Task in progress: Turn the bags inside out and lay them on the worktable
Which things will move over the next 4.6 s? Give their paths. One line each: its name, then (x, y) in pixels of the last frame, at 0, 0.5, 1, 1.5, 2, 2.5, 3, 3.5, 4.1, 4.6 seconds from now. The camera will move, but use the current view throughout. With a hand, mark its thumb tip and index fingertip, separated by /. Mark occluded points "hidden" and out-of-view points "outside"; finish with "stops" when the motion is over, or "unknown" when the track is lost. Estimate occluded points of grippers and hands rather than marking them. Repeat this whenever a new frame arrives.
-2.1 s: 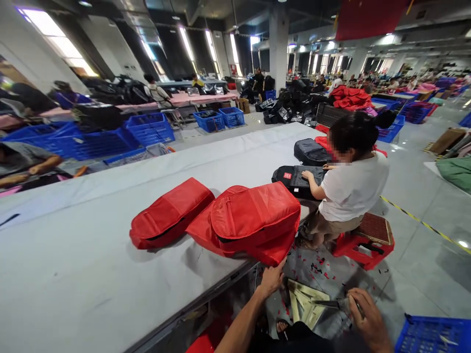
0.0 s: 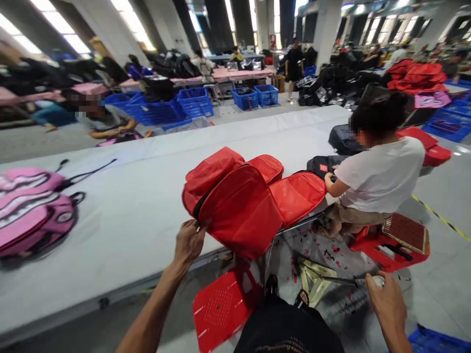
pink and black backpack with red lining: (234, 206) (222, 269) (215, 231) (225, 234) (228, 240) (226, 245) (227, 240) (225, 237) (232, 238) (232, 235)
left hand: (207, 220)/(204, 231) (206, 251)/(208, 256) (190, 242)/(195, 234) (209, 240)/(211, 231) (216, 247)/(214, 241) (219, 254)/(216, 248) (223, 253)/(215, 245) (216, 251)/(217, 248) (230, 255)/(230, 253) (244, 252)/(236, 243)
right hand: (368, 272)/(375, 270) (307, 243)/(305, 234) (269, 204)/(272, 191) (248, 226)/(260, 218) (261, 225)/(273, 220) (260, 226)/(273, 221) (260, 221)/(271, 217) (258, 217)/(271, 213) (272, 220)/(285, 217) (267, 214)/(279, 212)

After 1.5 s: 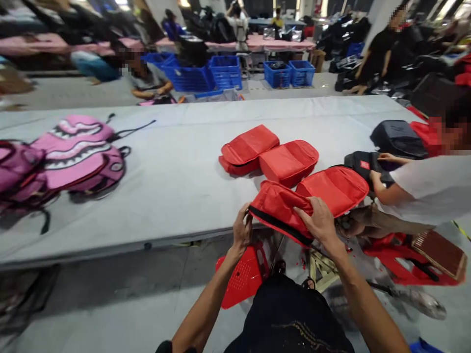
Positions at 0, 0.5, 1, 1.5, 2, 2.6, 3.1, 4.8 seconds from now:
pink and black backpack with red lining: (284, 213) (292, 216) (290, 218) (291, 214) (292, 212) (297, 215) (292, 214) (348, 281)
left hand: (252, 214)/(251, 206) (259, 221)/(256, 216) (261, 229)/(257, 222) (264, 229)/(259, 220) (261, 225)/(263, 223) (278, 233)/(279, 231) (285, 233)/(277, 222) (319, 298)/(327, 304)
right hand: (294, 209)/(302, 203) (306, 211)/(315, 208) (305, 212)/(315, 209) (304, 206)/(314, 205) (303, 202)/(314, 201) (317, 208)/(328, 208) (312, 202)/(322, 201) (413, 336)/(412, 320)

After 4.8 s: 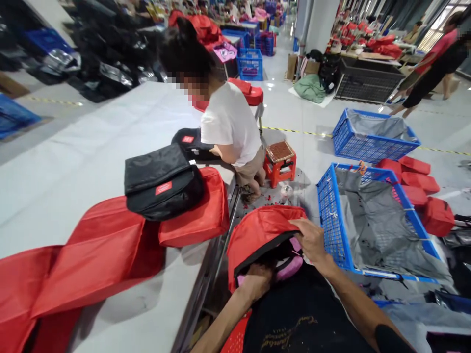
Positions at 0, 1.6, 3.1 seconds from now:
pink and black backpack with red lining: (265, 245) (284, 200) (284, 218)
left hand: (272, 275)/(279, 266) (275, 177)/(272, 189) (254, 208)/(254, 214)
right hand: (291, 232)/(287, 223) (280, 172)/(289, 181) (289, 177)/(293, 189)

